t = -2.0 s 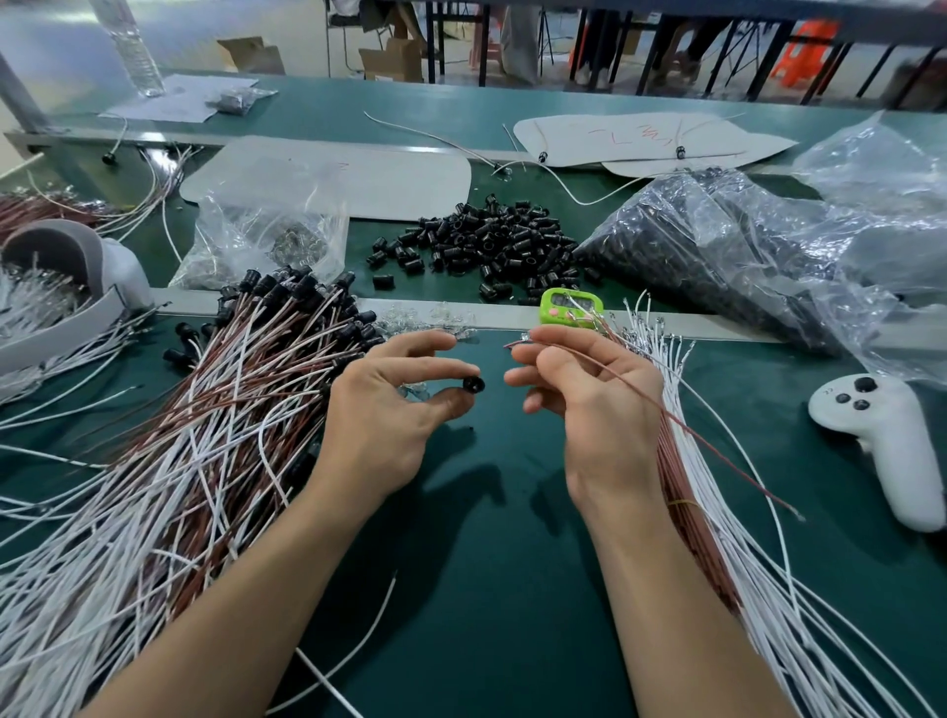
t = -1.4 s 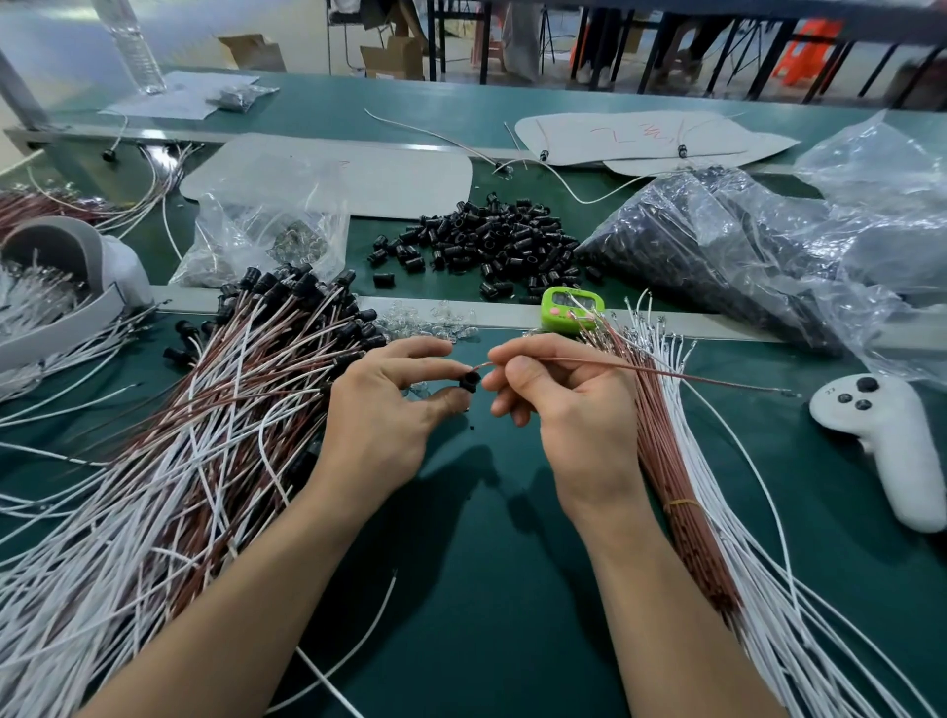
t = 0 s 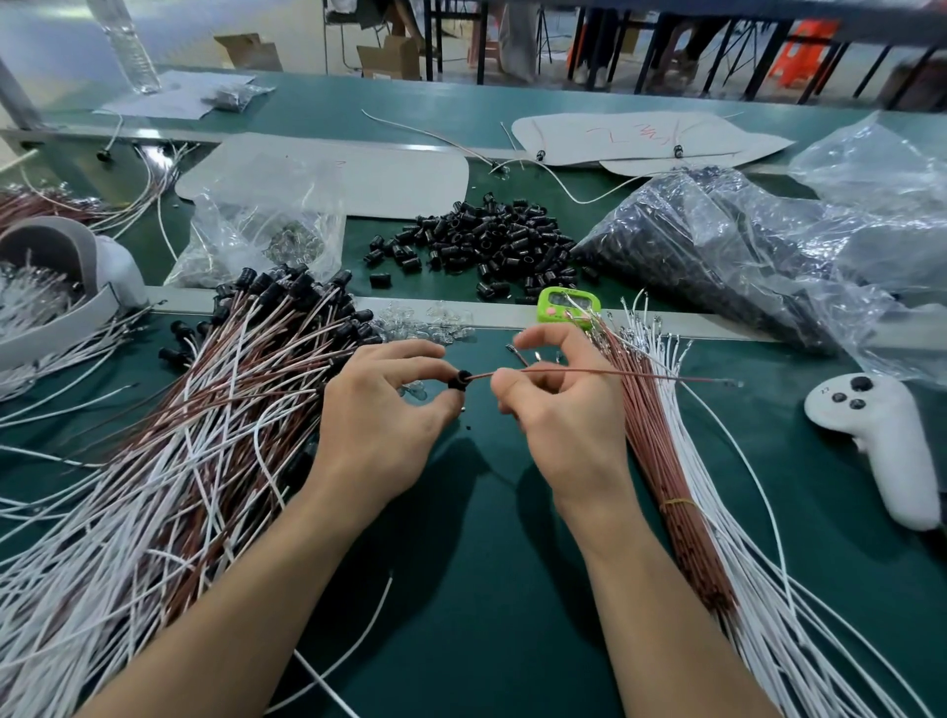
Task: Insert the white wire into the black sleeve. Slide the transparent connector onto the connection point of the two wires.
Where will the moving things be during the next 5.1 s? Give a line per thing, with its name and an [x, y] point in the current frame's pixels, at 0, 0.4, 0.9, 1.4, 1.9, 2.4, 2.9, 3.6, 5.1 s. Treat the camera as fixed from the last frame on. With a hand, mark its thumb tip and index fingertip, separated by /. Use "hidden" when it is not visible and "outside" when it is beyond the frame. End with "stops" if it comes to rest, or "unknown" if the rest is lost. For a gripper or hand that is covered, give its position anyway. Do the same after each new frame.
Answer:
black plastic sleeve: [460, 380] [469, 385] [486, 395] [564, 350] [482, 377] [483, 389] [480, 395] [477, 398] [485, 396]
brown wire: [599, 372] [543, 359] [523, 323] [473, 403] [471, 530] [467, 539] [463, 548] [418, 535] [440, 535]
white wire: [762, 489] [762, 489] [762, 489] [762, 489] [762, 489] [762, 489] [762, 489] [762, 489] [715, 409]
left hand: [460, 395]/[465, 378] [473, 401]/[474, 383] [488, 418]/[480, 365] [444, 442]/[477, 381] [468, 380]/[479, 361] [480, 405]/[482, 386] [482, 408]/[492, 395] [478, 412]/[492, 396] [479, 411]/[493, 404]
right hand: [494, 373]/[508, 346] [470, 390]/[476, 368] [489, 380]/[484, 370] [571, 343]/[564, 348] [473, 390]/[478, 381] [469, 415]/[477, 370] [486, 387]/[473, 371] [510, 362]/[504, 362] [720, 372]/[696, 384]

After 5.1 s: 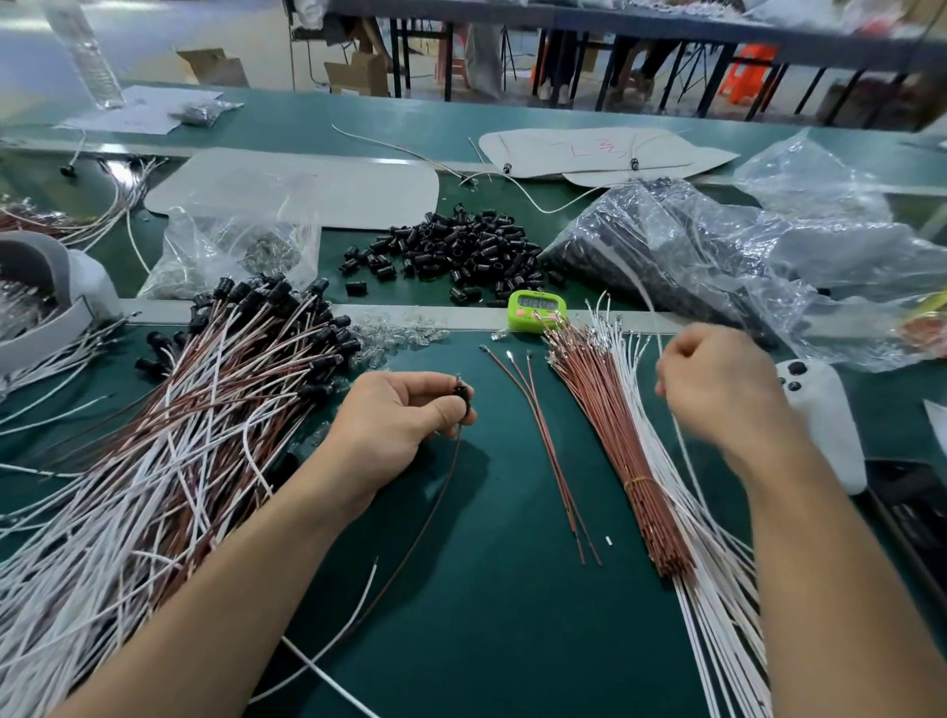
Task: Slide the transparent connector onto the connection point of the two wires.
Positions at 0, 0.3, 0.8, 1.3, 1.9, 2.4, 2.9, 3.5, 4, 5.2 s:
black plastic sleeve: [462, 392] [461, 390] [468, 401] [411, 353] [403, 350] [456, 389] [460, 393] [458, 392] [455, 394] [446, 400]
brown wire: [423, 526] [429, 528] [447, 534] [425, 484] [430, 482] [412, 509] [404, 516] [408, 508] [394, 517] [385, 534]
white wire: [667, 392] [564, 325] [508, 332] [422, 368] [438, 328] [605, 290] [596, 285] [577, 286] [558, 292] [559, 308]
left hand: [457, 407]/[469, 400] [460, 401]/[473, 393] [465, 408]/[484, 408] [411, 365]/[422, 358] [405, 358]/[416, 350] [453, 400]/[467, 391] [457, 406]/[468, 386] [454, 407]/[467, 377] [456, 406]/[466, 380] [451, 407]/[455, 396]
right hand: [674, 362]/[653, 374] [565, 305]/[560, 303] [496, 351]/[495, 351] [459, 481]/[469, 487] [480, 442]/[478, 442] [494, 372]/[490, 372] [486, 375]/[483, 386] [477, 373]/[472, 385] [469, 382]/[466, 389] [480, 367]/[486, 393]

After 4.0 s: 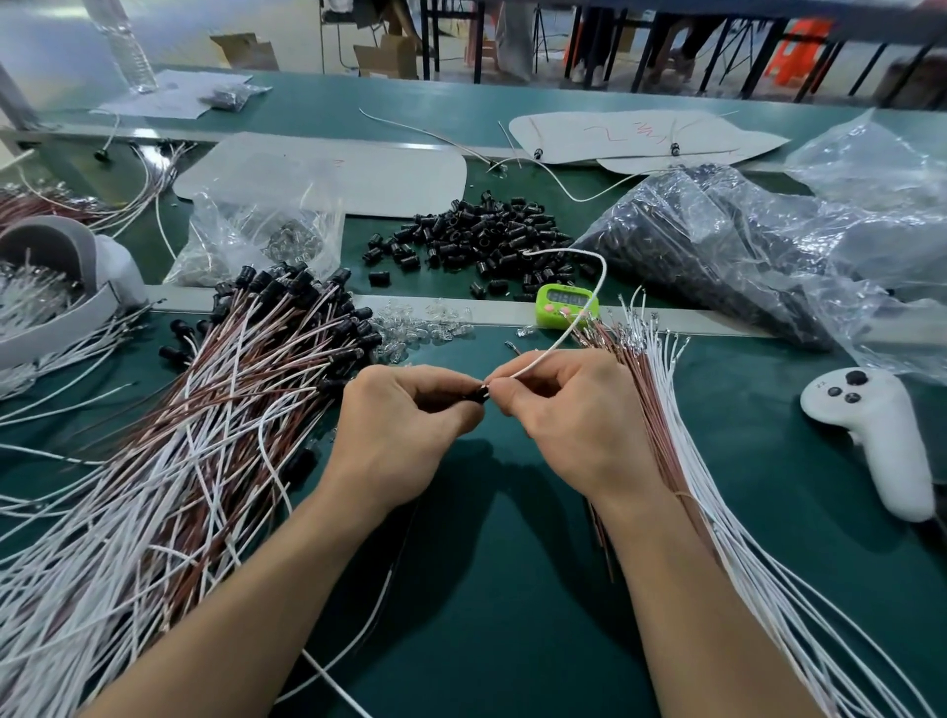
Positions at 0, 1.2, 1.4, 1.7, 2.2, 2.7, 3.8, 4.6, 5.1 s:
black plastic sleeve: [478, 394] [468, 400] [469, 401] [472, 399] [484, 402] [488, 407] [465, 375] [466, 380] [467, 386]
brown wire: [411, 521] [402, 538] [402, 540] [403, 535] [408, 512] [389, 501] hidden hidden hidden
white wire: [596, 290] [597, 307] [599, 309] [596, 309] [593, 296] [579, 289] [619, 327] [608, 344] [602, 339]
left hand: [478, 407]/[490, 380] [474, 406]/[478, 396] [476, 409]/[481, 398] [477, 410]/[481, 385] [476, 402]/[500, 411] [472, 390]/[506, 405] [468, 390]/[470, 361] [471, 388]/[481, 365] [472, 395]/[480, 370]
right hand: [493, 381]/[490, 389] [506, 366]/[511, 394] [507, 367]/[513, 399] [501, 369]/[508, 391] [518, 358]/[514, 382] [512, 367]/[511, 392] [493, 367]/[495, 376] [485, 376]/[488, 390] [481, 384]/[498, 405]

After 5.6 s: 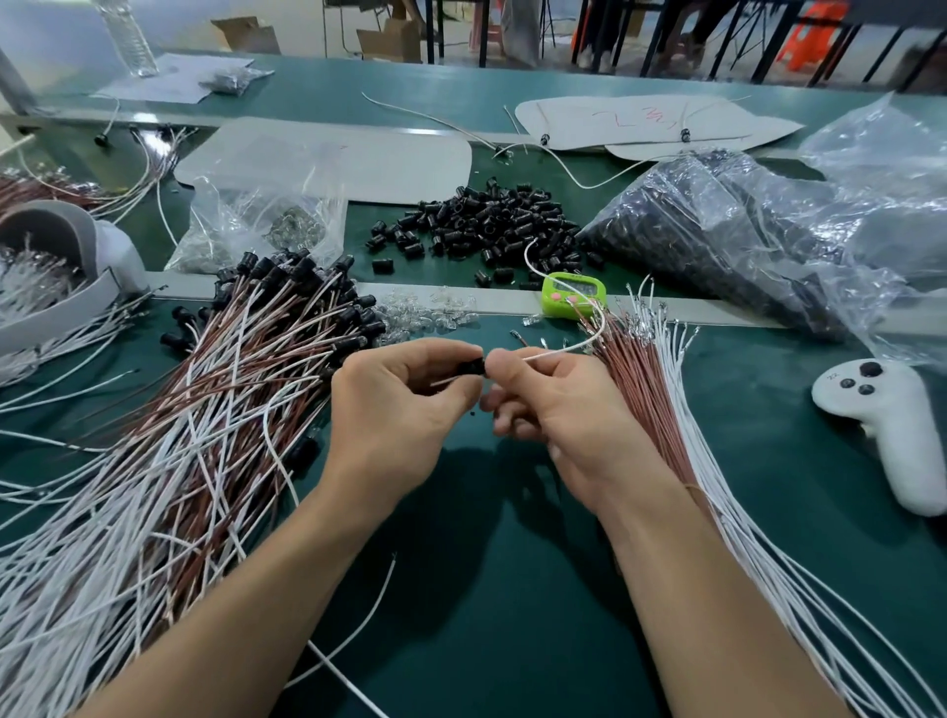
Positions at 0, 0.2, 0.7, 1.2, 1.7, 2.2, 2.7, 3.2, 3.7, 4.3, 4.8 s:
black plastic sleeve: [471, 367] [481, 372] [468, 367] [405, 315] [398, 310] [347, 294] [458, 351] [449, 363] [441, 364] [447, 369] [455, 362]
brown wire: hidden hidden [404, 483] [426, 456] [421, 448] [402, 431] [432, 485] [425, 492] [427, 494] [430, 501] [437, 498]
white wire: [602, 318] [614, 307] [532, 274] [411, 322] [404, 320] [494, 388] [574, 488] [567, 492] [570, 494] stops
left hand: [477, 382]/[485, 353] [492, 389]/[492, 354] [465, 385]/[477, 354] [406, 322]/[404, 301] [405, 324]/[404, 300] [356, 304]/[350, 283] [464, 363]/[465, 336] [451, 352]/[456, 339] [443, 353]/[450, 341] [446, 350]/[456, 345] [441, 344]/[465, 339]
right hand: [482, 359]/[487, 380] [487, 367]/[485, 380] [470, 396]/[483, 377] [494, 428]/[510, 441] [497, 385]/[523, 281] [498, 382]/[522, 425] [450, 387]/[432, 409] [452, 395]/[444, 422] [447, 390]/[459, 418] [437, 382]/[445, 412] [444, 379]/[433, 400]

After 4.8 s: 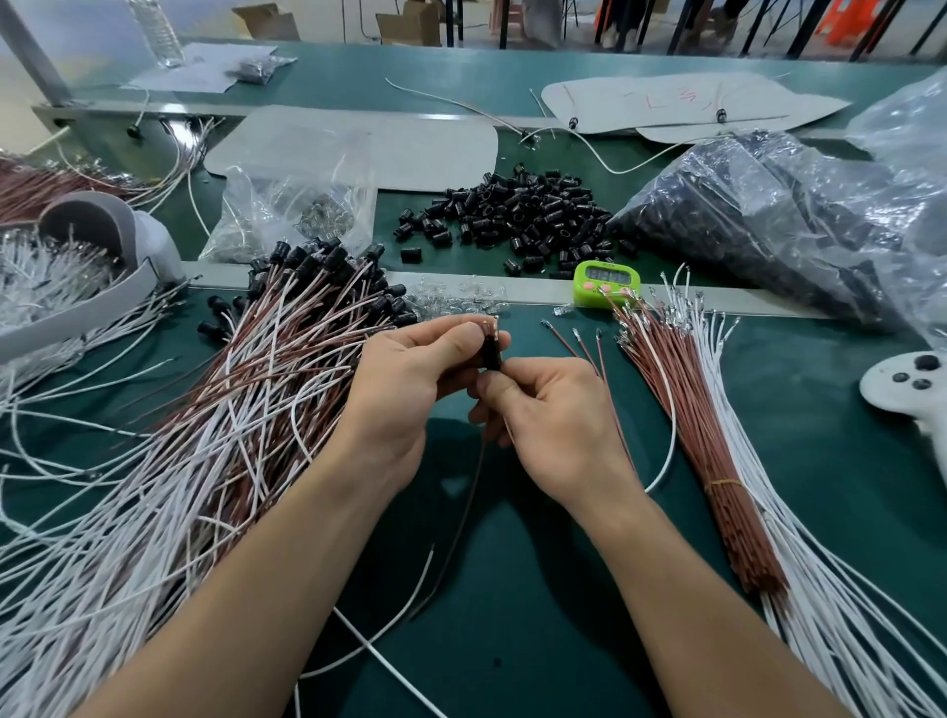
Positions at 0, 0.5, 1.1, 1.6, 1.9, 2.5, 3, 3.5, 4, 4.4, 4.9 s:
black plastic sleeve: [490, 352] [486, 358] [487, 352] [489, 360] [493, 358] [489, 365] [471, 362] [473, 376] hidden hidden hidden
brown wire: [472, 489] [465, 494] [465, 486] [468, 487] [469, 489] [462, 493] [455, 489] [451, 500] [413, 510] [419, 501] [418, 500]
white wire: [614, 490] [612, 493] [617, 493] [618, 493] [618, 493] [618, 492] [574, 496] [572, 498] [580, 529] stops
left hand: [476, 334]/[502, 329] [479, 341]/[494, 339] [477, 331]/[500, 327] [480, 337]/[502, 336] [481, 339]/[500, 338] [485, 350]/[494, 342] [473, 342]/[478, 338] [489, 354]/[487, 348] [516, 386]/[520, 378] [513, 390]/[512, 382] [518, 377]/[520, 363]
right hand: [478, 370]/[467, 390] [477, 374]/[473, 409] [478, 382]/[474, 414] [478, 379]/[472, 411] [484, 381]/[473, 408] [478, 381]/[472, 415] [518, 318]/[500, 307] [509, 290]/[500, 303] [529, 365]/[513, 352] [524, 367]/[509, 363] [527, 361]/[519, 350]

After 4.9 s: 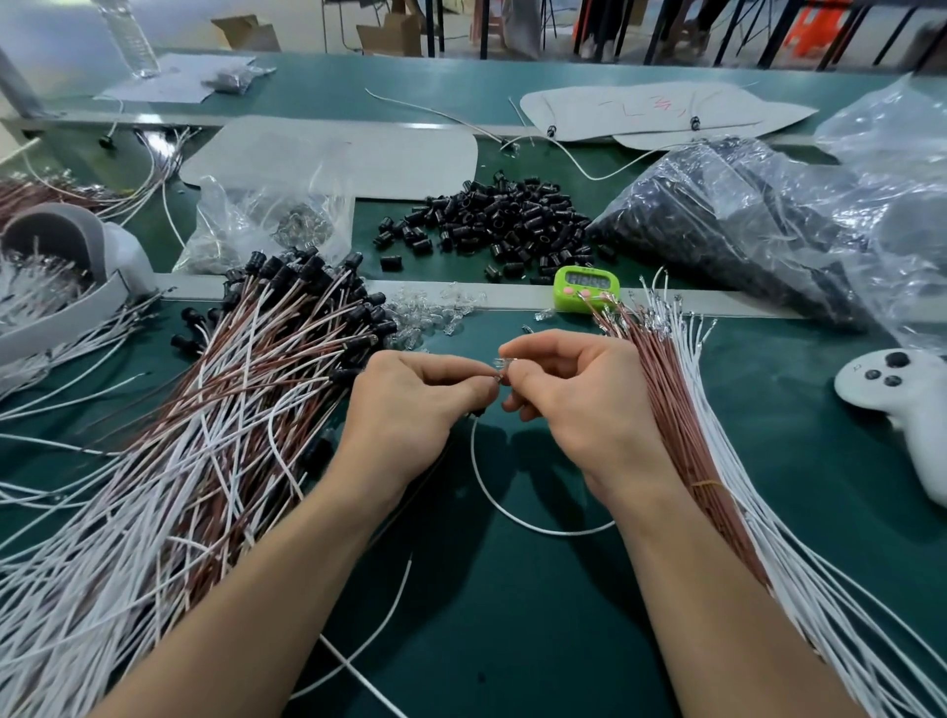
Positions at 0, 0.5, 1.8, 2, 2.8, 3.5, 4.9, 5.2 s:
black plastic sleeve: hidden [485, 407] [477, 411] [477, 413] [471, 418] [478, 410] [480, 427] [483, 441]
brown wire: [400, 511] [414, 501] hidden hidden [406, 509] [416, 515] [415, 526] [412, 537]
white wire: [565, 533] [568, 537] [555, 538] [557, 539] [558, 542] [569, 545] [572, 550] [574, 559]
small transparent connector: [502, 366] [506, 361] [500, 383] [501, 386] [495, 374] [490, 363] [497, 382] [504, 397]
left hand: [499, 383]/[501, 369] [496, 388]/[497, 381] [490, 383]/[502, 376] [491, 385]/[503, 381] [488, 394]/[497, 384] [492, 378]/[497, 383] [491, 397]/[500, 400] [498, 412]/[507, 415]
right hand: [508, 366]/[500, 356] [504, 372]/[501, 354] [511, 369]/[497, 368] [508, 372]/[492, 368] [491, 373]/[483, 362] [490, 356]/[485, 342] [487, 404]/[502, 391] [491, 421]/[502, 392]

